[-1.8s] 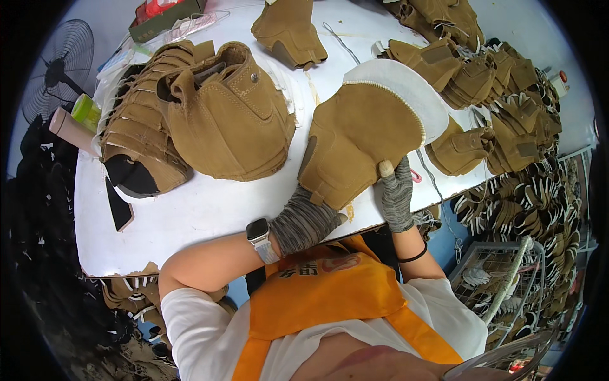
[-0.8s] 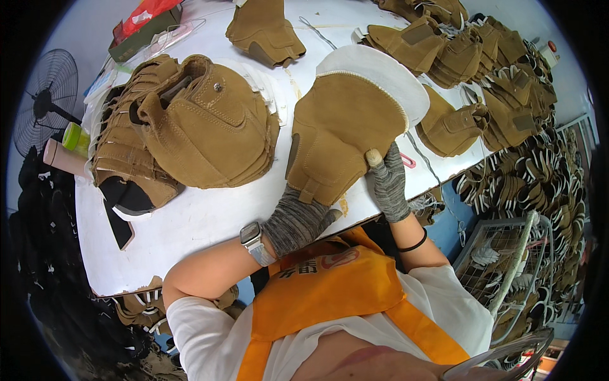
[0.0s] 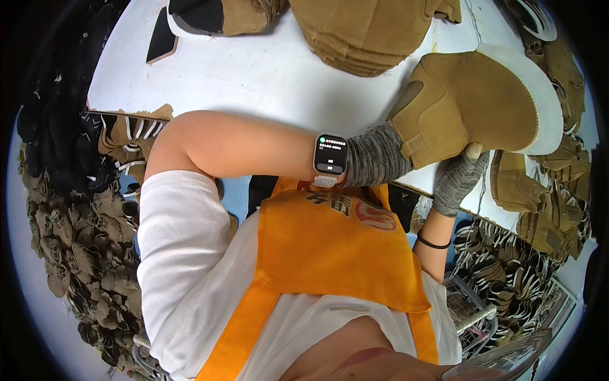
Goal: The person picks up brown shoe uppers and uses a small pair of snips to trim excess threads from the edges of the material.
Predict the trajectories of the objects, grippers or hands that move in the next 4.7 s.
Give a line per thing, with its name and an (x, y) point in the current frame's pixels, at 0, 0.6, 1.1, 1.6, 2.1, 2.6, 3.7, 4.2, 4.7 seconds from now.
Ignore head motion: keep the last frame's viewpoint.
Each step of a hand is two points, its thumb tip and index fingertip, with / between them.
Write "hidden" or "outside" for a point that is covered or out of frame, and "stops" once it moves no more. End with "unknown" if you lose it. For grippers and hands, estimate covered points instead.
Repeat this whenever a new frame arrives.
brown suede shoe upper with white toe lining: (471, 103) (470, 102) (470, 108) (479, 105) (489, 152) (488, 147) (532, 58) outside outside
left hand: (405, 162)/(427, 149) (404, 162)/(425, 150) (400, 168)/(422, 149) (426, 129)/(432, 101) (444, 199)/(451, 162) (466, 129)/(474, 123) (500, 26)/(509, 16) outside unknown
right hand: (476, 146)/(484, 128) (475, 142)/(483, 125) (483, 154)/(479, 133) (489, 150)/(483, 129) (506, 175)/(495, 148) (502, 173)/(492, 142) (529, 123)/(521, 91) outside outside

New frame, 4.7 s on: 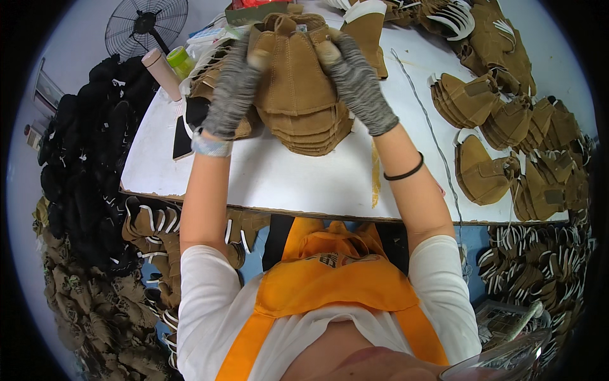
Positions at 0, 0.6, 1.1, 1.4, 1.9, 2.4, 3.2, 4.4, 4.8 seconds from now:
brown suede shoe upper with white toe lining: (295, 69) (326, 73) stops
left hand: (269, 63)/(248, 35) (330, 93)/(295, 54) (298, 154)/(278, 127) (326, 185)/(328, 168) (329, 191)/(335, 191) (326, 186)/(330, 190) (322, 153)/(315, 128) (294, 185)/(289, 168) (294, 182)/(294, 174)
right hand: (318, 53)/(328, 38) (349, 71)/(346, 57) (380, 134)/(381, 112) (367, 171)/(342, 161) (353, 186)/(336, 184) (345, 186)/(329, 185) (372, 154)/(372, 139) (377, 88)/(386, 79) (378, 72)/(380, 67)

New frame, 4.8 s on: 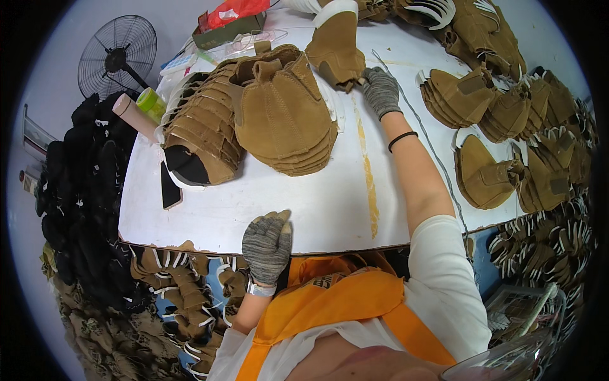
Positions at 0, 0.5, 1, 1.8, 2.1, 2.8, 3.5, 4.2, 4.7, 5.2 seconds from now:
brown suede shoe upper with white toe lining: (336, 46) (374, 57) (474, 192) (435, 143) (439, 145) (449, 151) (425, 136) (433, 144) stops
small pink thread snips: (436, 200) (436, 200) (436, 200) (436, 200) (436, 200) (436, 200) (456, 192) (447, 183) stops
left hand: (287, 223)/(286, 215) (286, 223)/(286, 215) (384, 172)/(387, 141) (358, 134)/(378, 120) (364, 142)/(374, 119) (385, 154)/(387, 126) (381, 146)/(381, 123) (391, 151)/(392, 134) stops
right hand: (363, 79)/(364, 74) (417, 40)/(419, 34) (476, 152)/(475, 140) (442, 181)/(430, 176) (443, 179)/(445, 172) (455, 179)/(457, 177) (456, 194)/(453, 191) (444, 193)/(453, 172) (443, 197)/(447, 178) (442, 195)/(448, 179)

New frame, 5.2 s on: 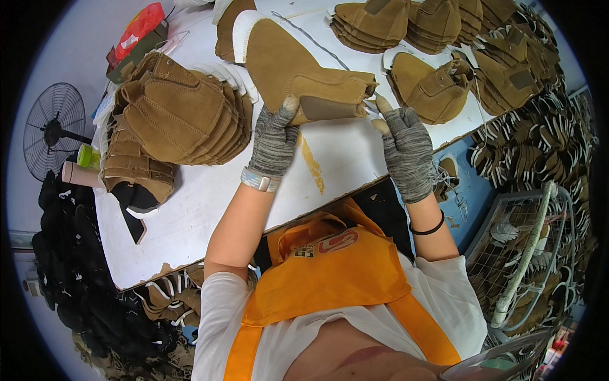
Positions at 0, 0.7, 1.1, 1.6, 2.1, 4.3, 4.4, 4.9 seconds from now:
brown suede shoe upper with white toe lining: (295, 73) (292, 73) (291, 74) (305, 88) (319, 93) stops
small pink thread snips: (378, 112) (375, 109) (383, 105) (370, 114) (383, 125) (383, 125) (383, 125) (377, 122)
left hand: (293, 97)/(299, 83) (286, 95)/(293, 79) (284, 96)/(291, 79) (257, 94)/(283, 80) (276, 95)/(301, 83) (286, 94)/(304, 89) (286, 95)/(302, 89) (314, 112)/(314, 93)
right hand: (379, 123)/(379, 103) (378, 120)/(378, 100) (386, 114)/(385, 97) (374, 118)/(377, 99) (370, 74)/(366, 92) (379, 91)/(374, 81) (400, 87)/(400, 75) (345, 95)/(343, 93)

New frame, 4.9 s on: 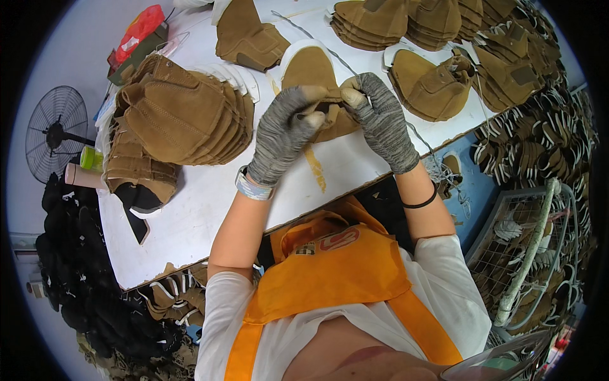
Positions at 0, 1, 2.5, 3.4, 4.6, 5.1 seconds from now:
brown suede shoe upper with white toe lining: (320, 93) (319, 112) stops
small pink thread snips: (377, 120) (369, 117) (330, 94) (361, 128) (374, 112) (391, 120)
right hand: (345, 94)/(343, 92) (370, 117)/(374, 109) (345, 96)/(337, 83) (370, 122)/(363, 107) (374, 118)/(378, 103) (343, 114)/(345, 98)

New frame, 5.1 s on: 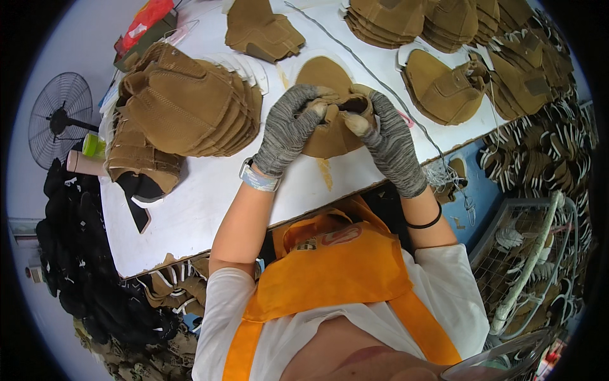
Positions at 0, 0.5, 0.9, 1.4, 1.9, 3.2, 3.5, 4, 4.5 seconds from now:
brown suede shoe upper with white toe lining: (330, 107) (377, 66) (333, 65) (315, 63) (323, 72) (333, 73) (333, 80) (327, 98) (316, 104)
left hand: (321, 104)/(325, 94) (292, 87)/(325, 82) (313, 111)/(329, 79) (314, 107)/(333, 83) (292, 95)/(316, 73) (338, 114)/(336, 100) (321, 108)/(333, 92) (278, 90)/(314, 77) (270, 96)/(311, 78)
right hand: (355, 111)/(358, 95) (440, 87)/(440, 71) (409, 98)/(417, 66) (354, 130)/(383, 90) (350, 147)/(399, 91) (360, 106)/(359, 85) (371, 93)/(375, 78) (400, 80)/(402, 68) (395, 128)/(396, 116)

